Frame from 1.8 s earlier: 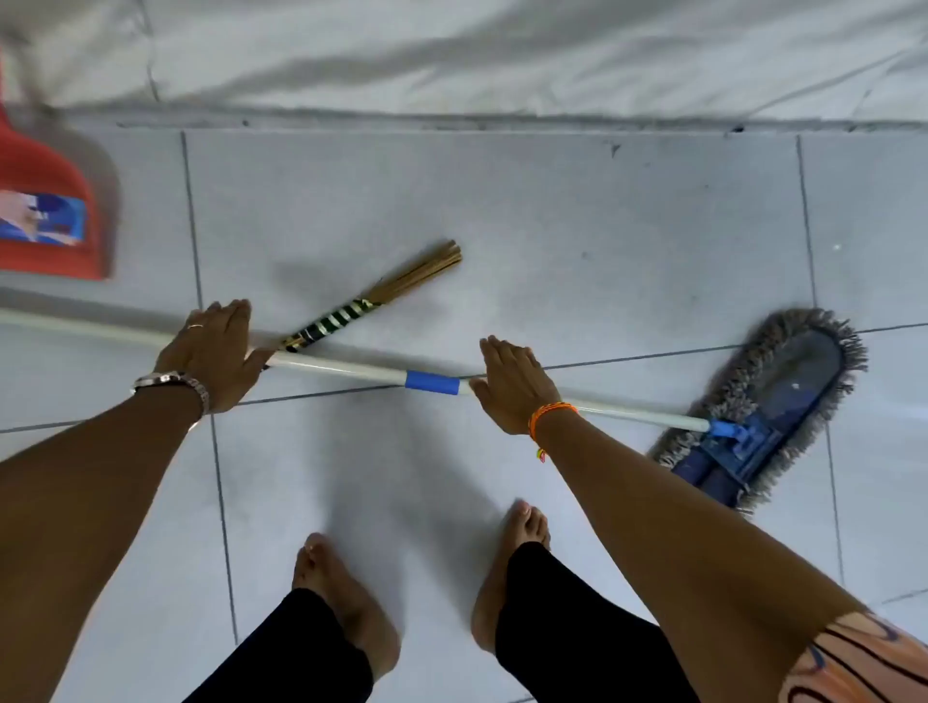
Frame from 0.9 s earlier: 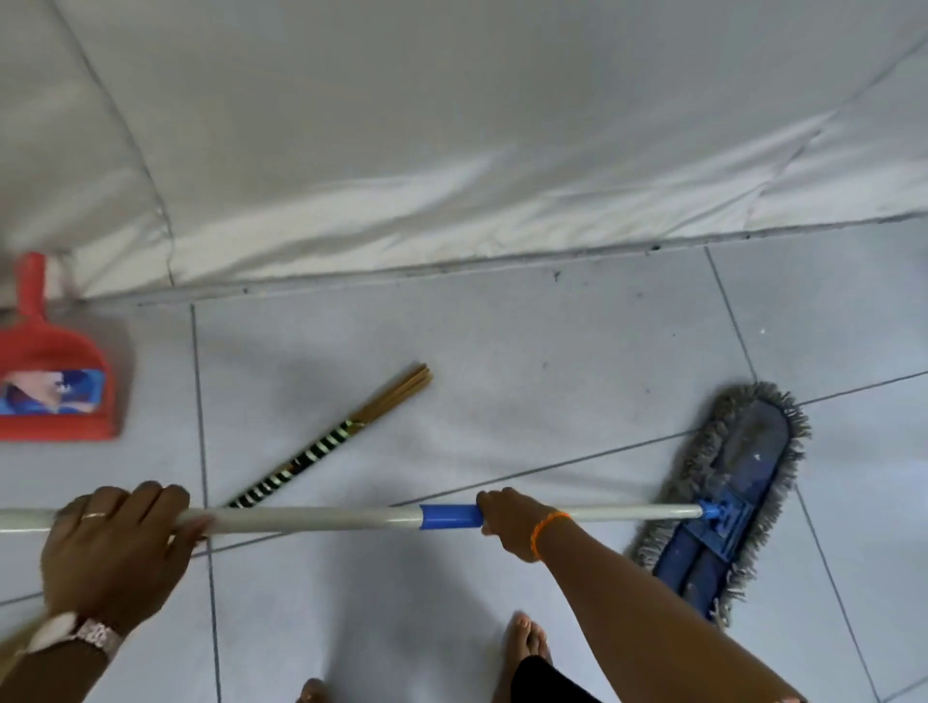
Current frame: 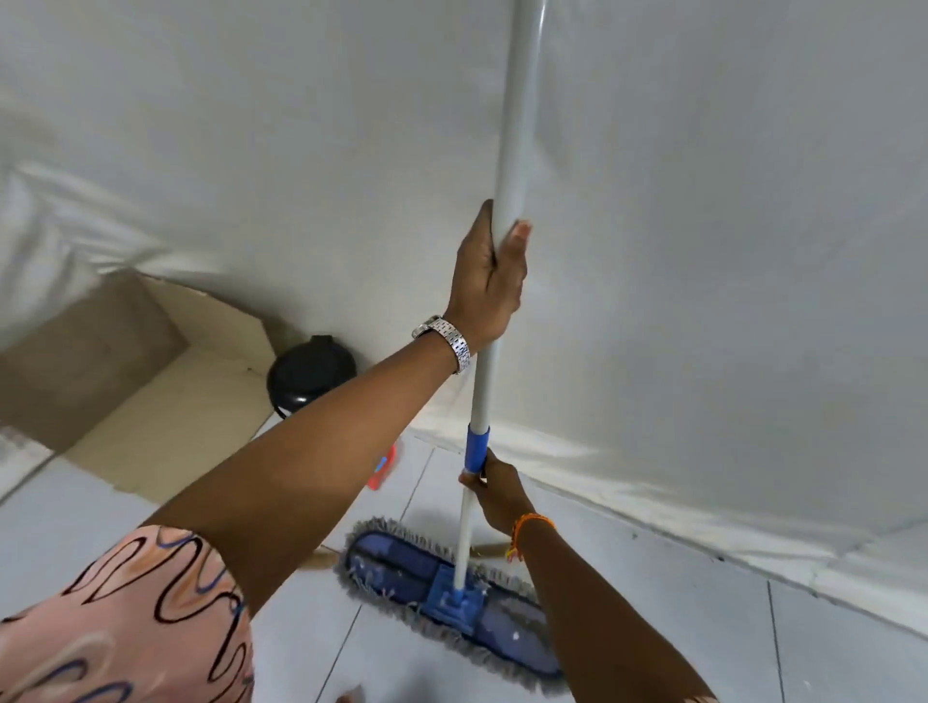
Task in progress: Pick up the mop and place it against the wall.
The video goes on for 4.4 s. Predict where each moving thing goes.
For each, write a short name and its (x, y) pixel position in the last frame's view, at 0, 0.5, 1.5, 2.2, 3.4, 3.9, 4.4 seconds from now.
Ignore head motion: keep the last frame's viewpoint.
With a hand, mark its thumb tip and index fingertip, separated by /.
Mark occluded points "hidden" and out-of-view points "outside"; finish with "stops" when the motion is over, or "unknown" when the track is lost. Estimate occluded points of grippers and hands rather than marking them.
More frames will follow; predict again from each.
blue flat mop with white pole: (477, 448) (288, 379) (113, 307) (153, 279) (224, 273) (199, 252) (222, 373)
left hand: (524, 222)/(517, 239) (220, 120)/(231, 150) outside (19, 93)/(44, 118) (135, 111)/(142, 126) (144, 116)/(150, 127) (117, 179)/(123, 169)
right hand: (465, 474)/(468, 466) (282, 409)/(283, 400) (82, 315)/(100, 310) (117, 271)/(125, 263) (178, 258)/(178, 252) (180, 256)/(192, 253) (159, 287)/(177, 286)

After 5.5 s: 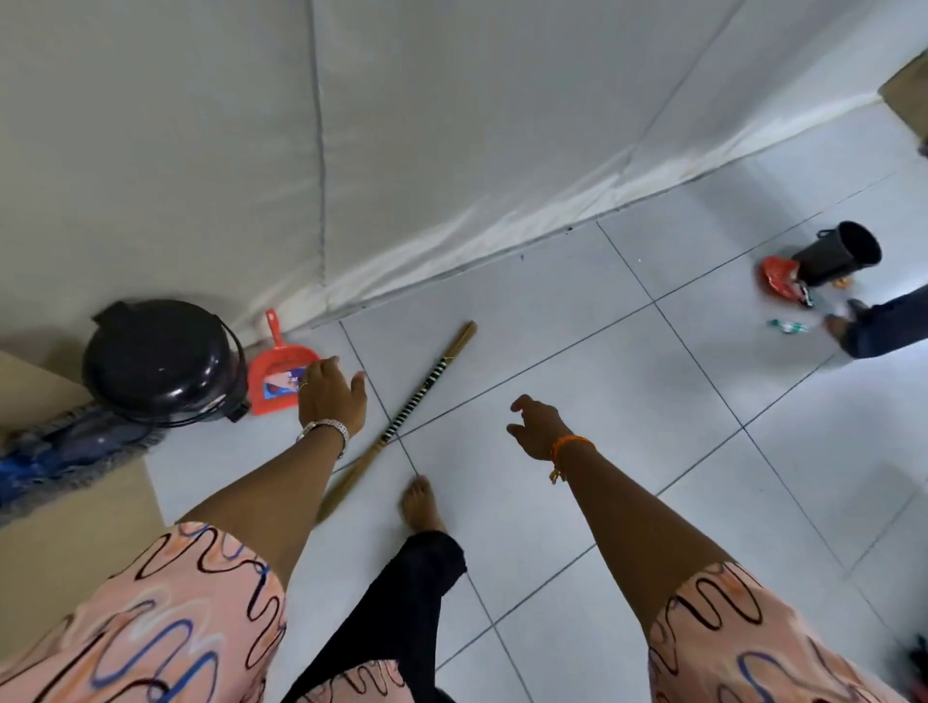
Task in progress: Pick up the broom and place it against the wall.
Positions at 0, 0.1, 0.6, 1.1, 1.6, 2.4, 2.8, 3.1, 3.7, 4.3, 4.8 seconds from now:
straw broom with striped handle: (397, 422) (397, 422) (397, 422) (397, 422) (414, 407) (347, 271) (226, 304) outside outside outside outside
left hand: (363, 373)/(340, 362) (383, 363)/(360, 350) (410, 359)/(389, 355) (414, 414)/(397, 406) (411, 425)/(406, 411) (347, 307)/(334, 291) (249, 333)/(231, 319) (55, 441)/(28, 427) outside outside outside
right hand: (514, 421)/(519, 403) (517, 394)/(518, 371) (508, 337)/(497, 319) (459, 367)/(460, 355) (435, 366)/(446, 372) (347, 170)/(352, 164) (135, 163)/(123, 134) outside outside outside outside

